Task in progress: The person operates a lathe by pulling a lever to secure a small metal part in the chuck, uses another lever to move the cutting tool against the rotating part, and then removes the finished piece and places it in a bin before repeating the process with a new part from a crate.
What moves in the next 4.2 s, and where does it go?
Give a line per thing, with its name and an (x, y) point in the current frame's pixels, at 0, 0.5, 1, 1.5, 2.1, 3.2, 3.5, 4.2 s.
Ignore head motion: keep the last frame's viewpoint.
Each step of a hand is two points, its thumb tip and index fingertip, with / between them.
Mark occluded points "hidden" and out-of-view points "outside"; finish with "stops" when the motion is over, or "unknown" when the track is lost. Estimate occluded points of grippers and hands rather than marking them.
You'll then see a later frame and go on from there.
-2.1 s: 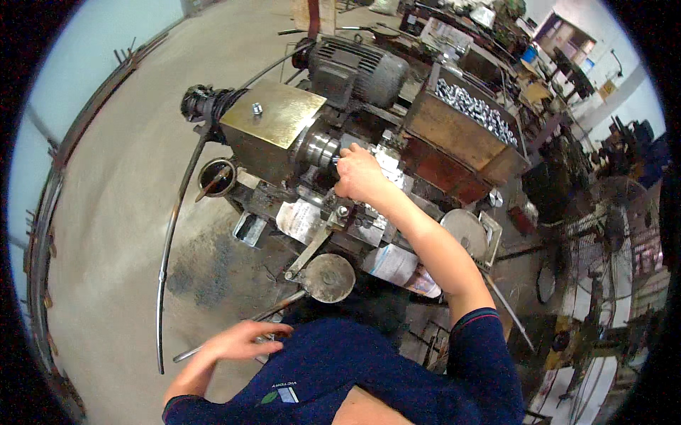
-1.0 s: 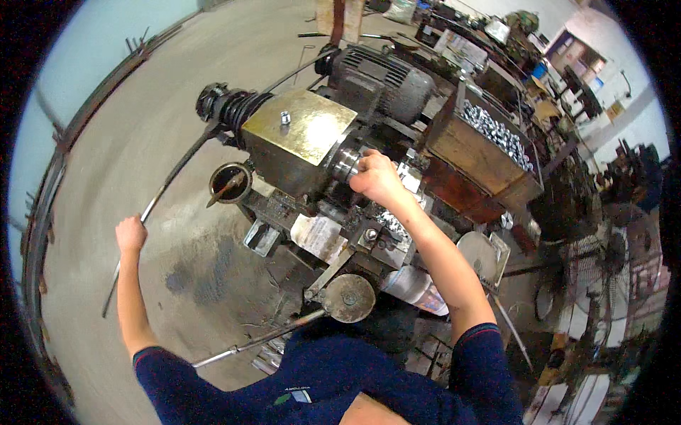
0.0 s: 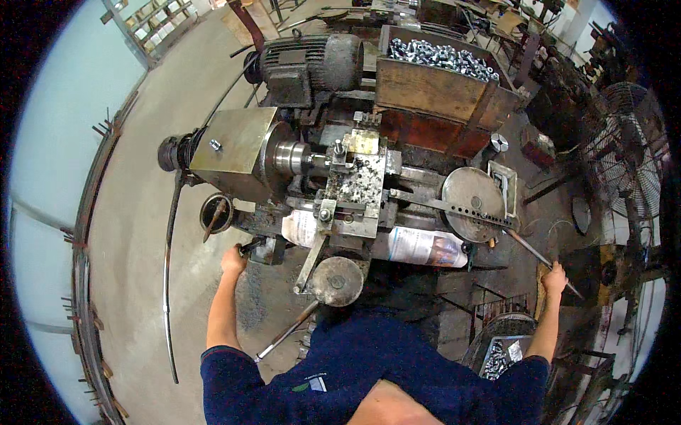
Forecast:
long curved chuck clamping lever: (167, 266) (167, 266) (167, 266) (167, 266) (167, 266) (188, 264) (183, 254) (196, 224)
steel feed lever on round disc: (541, 258) (490, 290) (507, 281) (546, 259) stops
left hand: (244, 256)/(239, 247) (251, 288)/(247, 283) (258, 279)/(255, 274) (251, 250)/(242, 246) (260, 253)/(251, 251) (197, 281)/(193, 286) (194, 260)/(195, 255) (190, 264)/(198, 257)
right hand: (544, 272)/(552, 262) (486, 333)/(494, 328) (515, 309)/(522, 309) (508, 274)/(517, 259) (488, 244)/(490, 223) (319, 177)/(324, 166) (406, 89)/(414, 73) (522, 347)/(523, 346)

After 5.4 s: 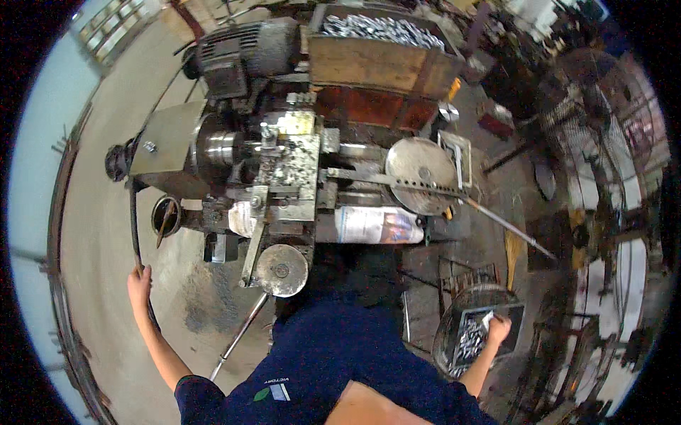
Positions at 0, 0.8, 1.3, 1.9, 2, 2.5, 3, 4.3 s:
long curved chuck clamping lever: (138, 266) (88, 336) (88, 336) (136, 282) (137, 274) (122, 272) stops
steel feed lever on round disc: (511, 228) (511, 228) (511, 228) (511, 228) (511, 228) (511, 228) (511, 228) (452, 266)
small shiny metal part: hidden (313, 217) (284, 211) (256, 143) (258, 144) (252, 140) (253, 145) (253, 145)
left hand: (148, 271)/(140, 266) (294, 211)/(315, 222) (270, 219)/(267, 215) (149, 277)/(140, 271) (156, 277)/(147, 275) (126, 279)/(124, 277) (175, 248)/(168, 244) (208, 276)/(209, 267)
right hand: (494, 317)/(495, 318) (328, 268)/(302, 236) (298, 256)/(276, 230) (259, 165)/(262, 151) (260, 165)/(262, 151) (246, 156)/(249, 148) (337, 172)/(329, 151) (451, 304)/(457, 299)

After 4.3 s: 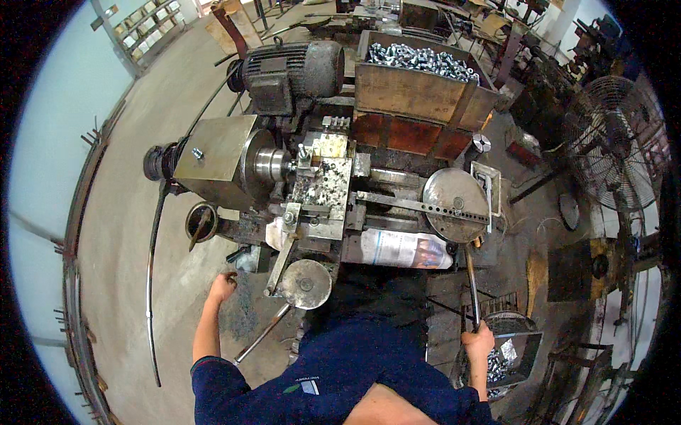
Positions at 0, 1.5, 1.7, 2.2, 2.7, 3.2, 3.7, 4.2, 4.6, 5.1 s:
long curved chuck clamping lever: (150, 271) (150, 271) (163, 261) (169, 247) (171, 245) (171, 212) (168, 214) (180, 223) (168, 282) (168, 282)
steel feed lever on round disc: (473, 295) (535, 262) stops
small shiny metal part: hidden hidden hidden hidden hidden hidden hidden (514, 344) (392, 233) (352, 216)
left hand: (233, 284)/(235, 276) (139, 251)/(136, 250) (170, 270)/(160, 278) (178, 255)/(176, 256) (176, 252)/(175, 254) (188, 257)/(183, 257) (184, 260)/(178, 259) (181, 248)/(171, 244) (353, 210)/(363, 210) (334, 223)/(334, 216)
right hand: (469, 332)/(476, 328) (288, 188)/(288, 174) (287, 186)/(287, 177) (299, 175)/(302, 164) (432, 165)/(433, 139) (513, 350)/(516, 350) (488, 354)/(493, 353) (515, 349)/(517, 344) (426, 284)/(413, 249) (352, 265)/(335, 235)

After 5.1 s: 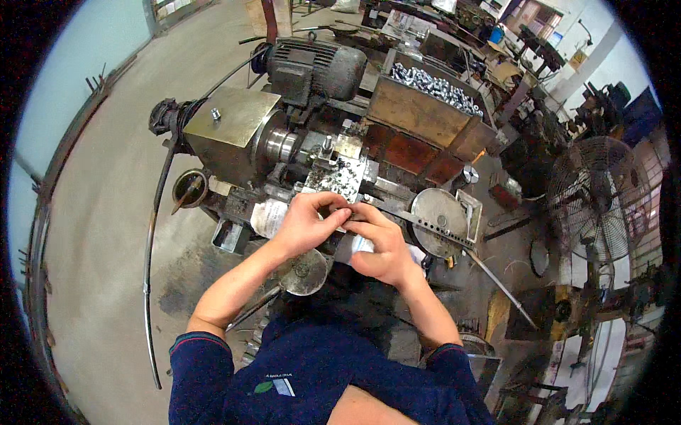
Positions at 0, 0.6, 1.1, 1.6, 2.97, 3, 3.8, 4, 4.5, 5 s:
long curved chuck clamping lever: (150, 250) (152, 208) (155, 227) (123, 215) (127, 227) (127, 227) (127, 227) (127, 227) (127, 227) (148, 224)
steel feed lever on round disc: (502, 289) (502, 289) (502, 289) (502, 289) (443, 312) (443, 312) (497, 284) (497, 286) stops
lathe tool carriage: (340, 178) (340, 178) (340, 178) (340, 178) (326, 182) (327, 182) (335, 181) stops
small shiny metal part: (347, 216) (308, 151) (314, 152) (315, 151) (292, 156) (292, 156) (292, 156) (292, 156) (292, 156) hidden
left hand: (348, 212)/(347, 207) (170, 206)/(166, 186) (160, 245)/(154, 240) (123, 222)/(122, 214) (207, 270)/(205, 263) (208, 267)/(206, 261) (226, 236)/(216, 236) (227, 239)/(218, 238) (181, 212)/(178, 207) (161, 236)/(145, 238)
right hand: (357, 254)/(347, 224) (308, 169)/(311, 160) (302, 166)/(309, 159) (306, 162)/(305, 153) (435, 351)/(446, 345) (434, 351)/(446, 345) (496, 291)/(510, 281) (490, 292)/(505, 279) (352, 194)/(352, 170) (291, 172)/(291, 164)

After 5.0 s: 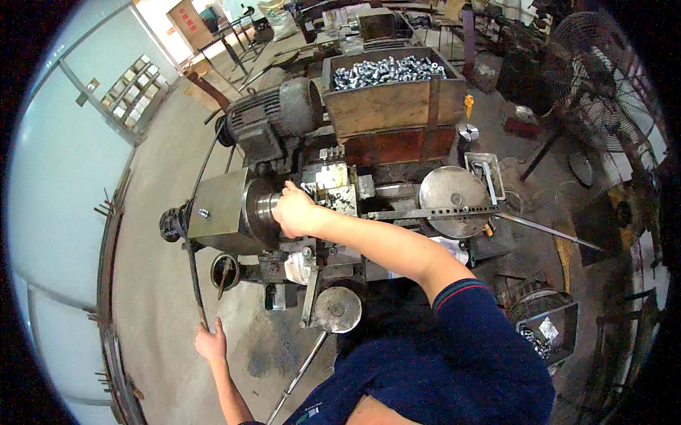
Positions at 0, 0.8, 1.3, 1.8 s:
left hand: (216, 323)/(204, 329) (212, 300)/(215, 299) (222, 297)/(222, 298) (210, 306)/(209, 306)
right hand: (292, 226)/(290, 218) (421, 203)/(421, 175) (560, 338)/(562, 337) (558, 334)/(560, 339)

